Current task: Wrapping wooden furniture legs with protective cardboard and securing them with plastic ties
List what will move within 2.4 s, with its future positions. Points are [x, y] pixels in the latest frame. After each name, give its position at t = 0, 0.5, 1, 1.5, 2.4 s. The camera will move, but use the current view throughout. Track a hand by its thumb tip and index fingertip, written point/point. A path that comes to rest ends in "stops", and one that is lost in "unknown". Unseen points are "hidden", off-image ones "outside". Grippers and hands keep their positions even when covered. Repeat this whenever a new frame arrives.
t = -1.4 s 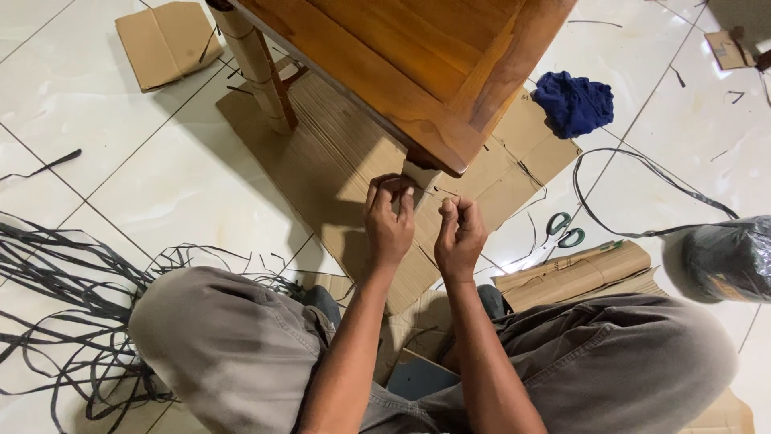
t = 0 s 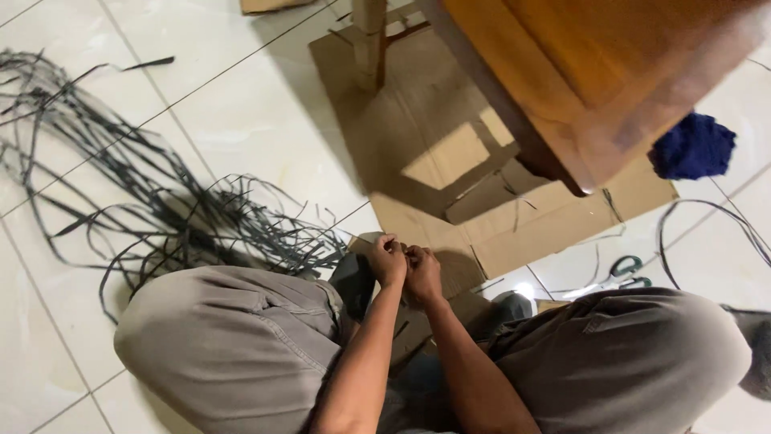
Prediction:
small cardboard piece: [399, 247] [360, 252] [360, 250] [362, 248] [418, 227]
left hand: [393, 243]/[394, 238] [344, 252]/[342, 250] [344, 250]/[345, 248] [344, 248]/[348, 244] [420, 209]/[411, 204]
right hand: [406, 258]/[406, 254] [377, 264]/[379, 258] [381, 258]/[385, 256] [387, 256]/[390, 253] [435, 228]/[427, 231]

